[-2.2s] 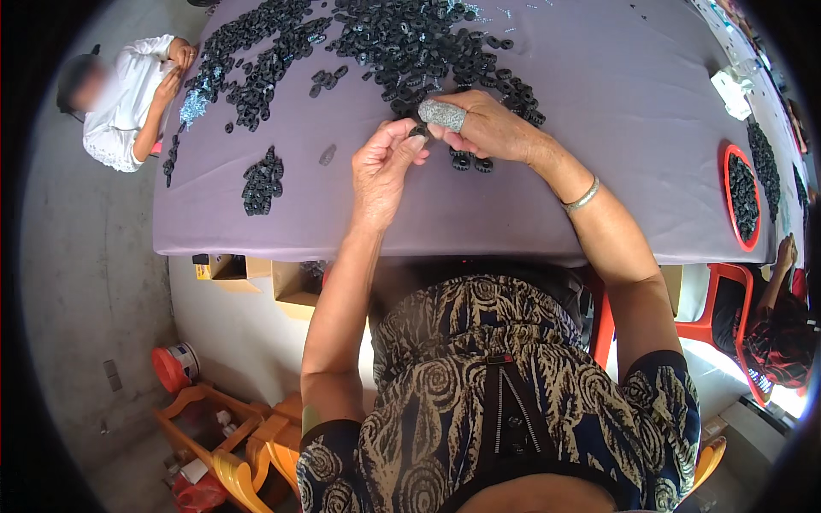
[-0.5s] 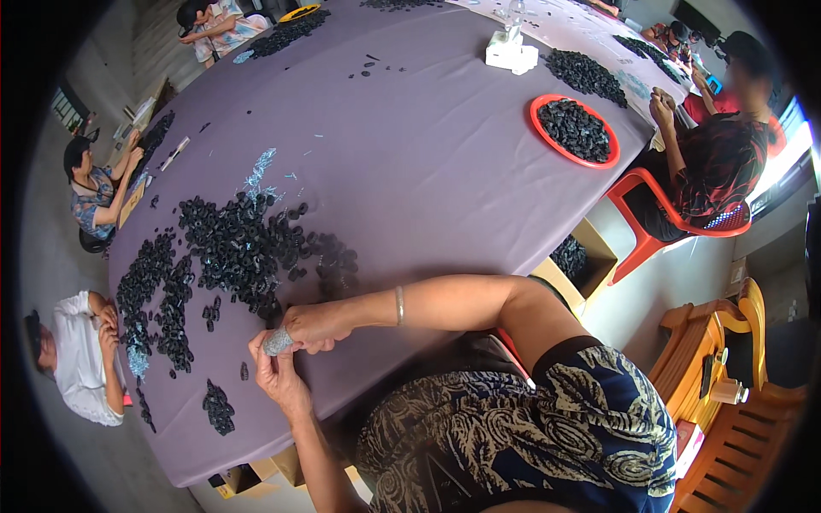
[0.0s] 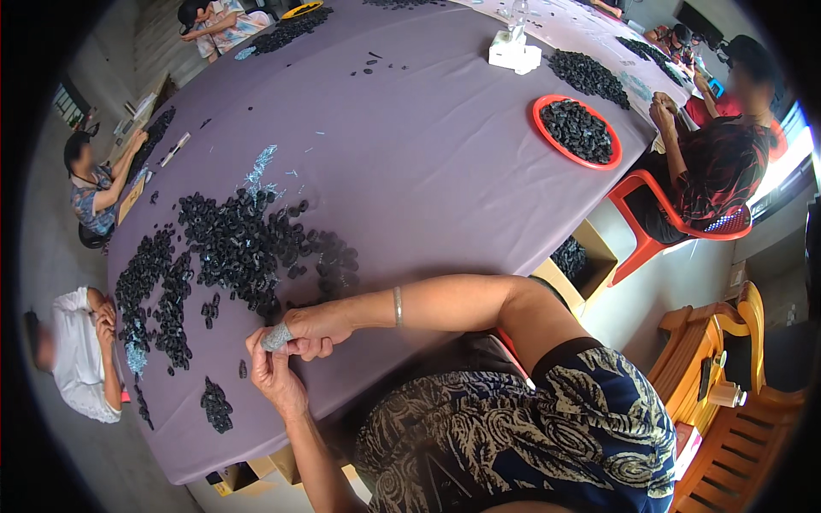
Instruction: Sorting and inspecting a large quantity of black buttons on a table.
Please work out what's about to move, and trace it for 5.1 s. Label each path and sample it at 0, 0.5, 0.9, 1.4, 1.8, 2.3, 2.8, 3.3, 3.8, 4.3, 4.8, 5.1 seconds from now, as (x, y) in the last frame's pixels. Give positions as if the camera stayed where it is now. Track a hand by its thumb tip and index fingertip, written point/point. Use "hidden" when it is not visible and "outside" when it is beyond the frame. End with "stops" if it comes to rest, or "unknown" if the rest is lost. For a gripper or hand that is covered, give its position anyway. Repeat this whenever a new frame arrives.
black oval button: hidden (263, 341) (233, 356) stops
left hand: (281, 343)/(274, 332) (262, 345)/(253, 337) (238, 361)/(230, 351) (269, 338)/(256, 327) (274, 320)/(262, 313) (286, 330)/(276, 321) (286, 326)/(275, 314) stops
right hand: (274, 349)/(298, 348) (310, 377)/(311, 363) (288, 322)/(297, 309) (300, 254)/(299, 253) (299, 261)/(298, 260) (298, 262)/(295, 258) (304, 295)/(295, 295) (310, 305)/(302, 306) (293, 268)/(282, 271) (300, 282)/(296, 281) (285, 310)/(283, 305) (288, 312)/(283, 308)

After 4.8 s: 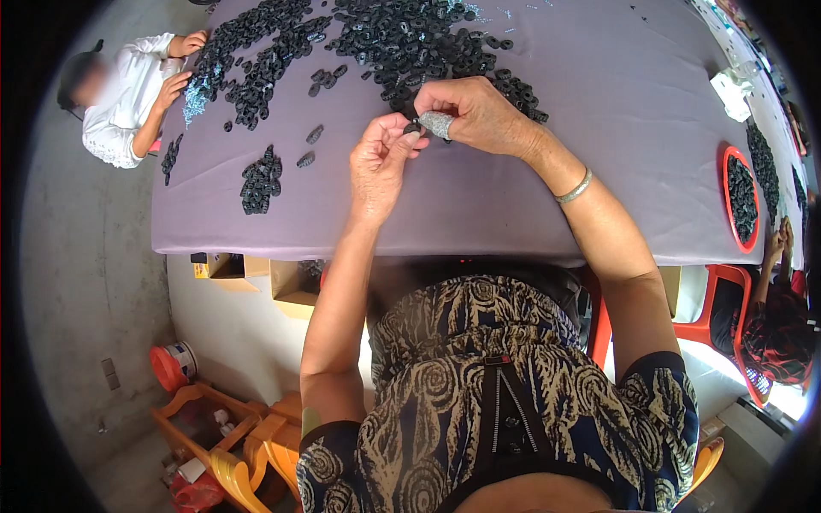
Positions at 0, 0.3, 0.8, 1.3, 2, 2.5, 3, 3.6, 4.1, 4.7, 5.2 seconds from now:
right hand: (429, 121)/(430, 115) (431, 124)/(429, 117) (425, 131)/(417, 121) (429, 136)/(403, 125) (461, 141)/(448, 140) (451, 122)/(436, 115) (429, 116)/(417, 115) (437, 121)/(425, 116) (432, 128)/(430, 121) (437, 132)/(422, 124) (438, 124)/(425, 115)

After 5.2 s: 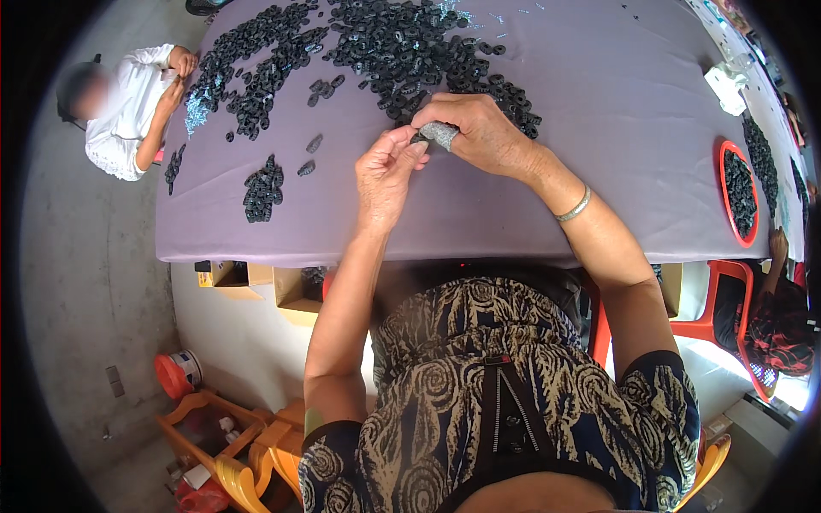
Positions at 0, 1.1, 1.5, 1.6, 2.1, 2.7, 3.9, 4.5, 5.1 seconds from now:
black oval button: (419, 139) (423, 140) (421, 143) (419, 141) (425, 143) hidden (341, 141) (293, 148) (292, 146)
left hand: (421, 145)/(418, 127) (426, 148)/(424, 135) (423, 148)/(423, 136) (421, 147)/(421, 136) (428, 149)/(428, 133) (428, 154)/(427, 141) (354, 142)/(346, 134) (291, 160)/(287, 139) (413, 128)/(392, 107)
right hand: (434, 131)/(421, 123) (450, 136)/(435, 131) (442, 142)/(439, 136) (438, 143)/(440, 137) (444, 145)/(441, 136) (417, 130)/(441, 165) (417, 124)/(438, 143) (480, 79)/(483, 75) (470, 85)/(475, 72)

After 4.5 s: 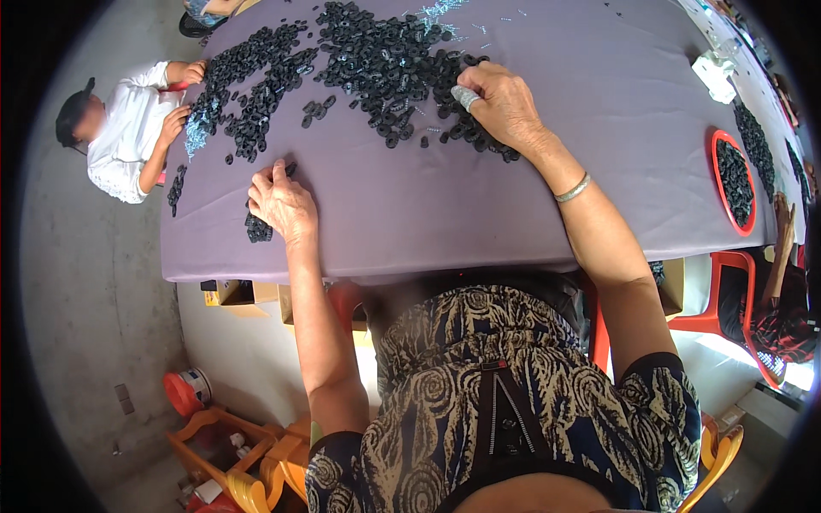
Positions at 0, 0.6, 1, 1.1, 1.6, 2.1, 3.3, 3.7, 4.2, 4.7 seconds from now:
black oval button: hidden hidden hidden hidden hidden hidden hidden hidden (397, 133) (415, 141)
small heap of black buttons: (482, 136) (482, 136) (452, 151) (454, 152) (470, 143) (442, 144) (439, 166) stops
left hand: (289, 181)/(284, 160) (404, 143)/(382, 124) (392, 126)/(384, 107) (388, 124)/(381, 109) (389, 141)/(374, 126) (414, 164)/(393, 132) (382, 136)/(398, 111) (374, 132)/(371, 117) (405, 142)/(398, 123) (415, 147)/(410, 129)
right hand: (465, 91)/(468, 87) (456, 98)/(461, 84) (440, 136)/(413, 130) (440, 145)/(411, 142) (495, 103)/(513, 98) (473, 150)/(468, 116) (461, 131)/(454, 122) (465, 134)/(457, 127) (442, 129)/(434, 119) (426, 141)/(412, 113)

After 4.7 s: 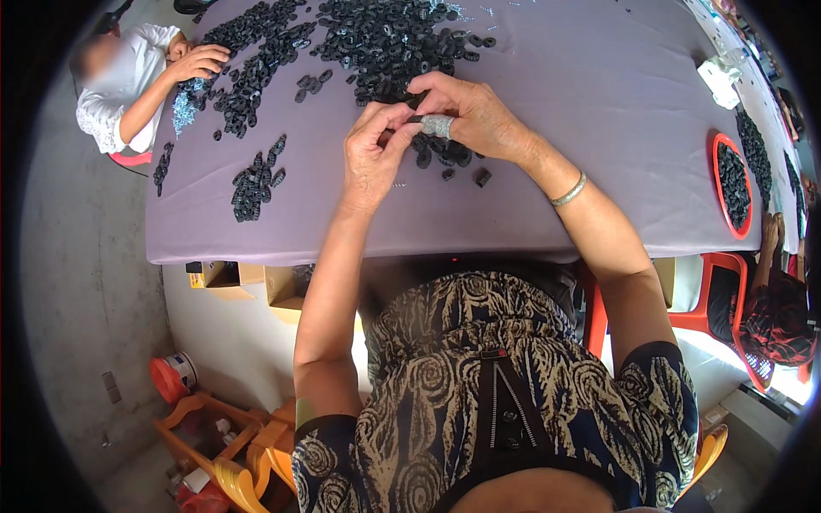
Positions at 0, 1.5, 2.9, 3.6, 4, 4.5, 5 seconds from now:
black oval button: (414, 121) (390, 110) (394, 119) (408, 125) (414, 115) (420, 117) (420, 120)
left hand: (414, 126)/(410, 107) (391, 116)/(391, 101) (396, 125)/(395, 110) (409, 132)/(406, 117) (416, 121)/(413, 107) (423, 124)/(419, 109) (423, 127)/(421, 113)
right hand: (426, 121)/(413, 91) (409, 186)/(397, 182) (431, 108)/(418, 91) (454, 177)/(431, 170) (429, 105)/(420, 101) (435, 109)/(425, 107) (435, 115)/(429, 112)

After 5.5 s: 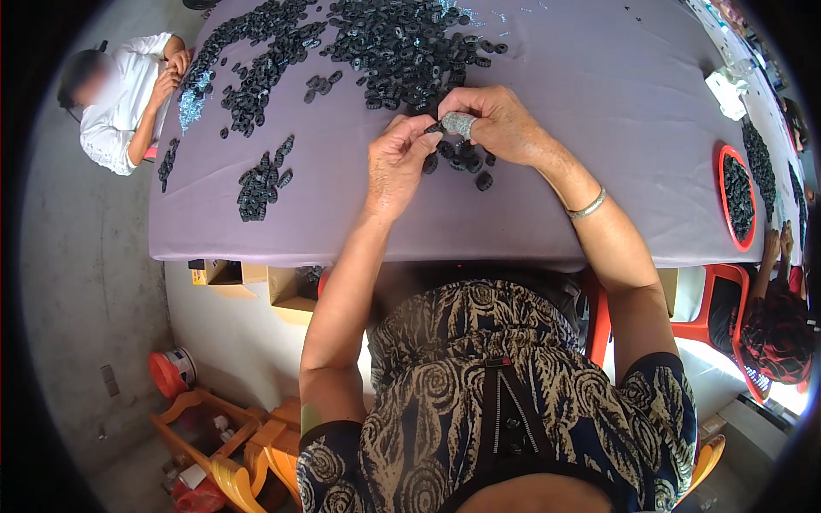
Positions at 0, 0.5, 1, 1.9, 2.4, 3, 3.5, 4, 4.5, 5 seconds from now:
black oval button: (435, 128) (440, 132) (431, 131) (438, 130) (394, 135) (353, 143) (312, 151) (313, 150) (313, 155) (314, 161)
left hand: (437, 137)/(435, 123) (442, 139)/(443, 126) (436, 138)/(437, 125) (438, 139)/(441, 123) (443, 144)/(450, 130) (356, 148)/(352, 137) (314, 157)/(312, 144) (312, 154)/(314, 142) (345, 149)/(328, 137) (432, 109)/(407, 94)
right hand: (450, 120)/(447, 120) (456, 124)/(452, 123) (450, 125)/(446, 122) (440, 107)/(456, 152) (437, 122)/(457, 159) (474, 73)/(481, 97) (469, 135)/(470, 128) (460, 144)/(469, 134) (470, 104)/(469, 104) (471, 105)/(466, 106)

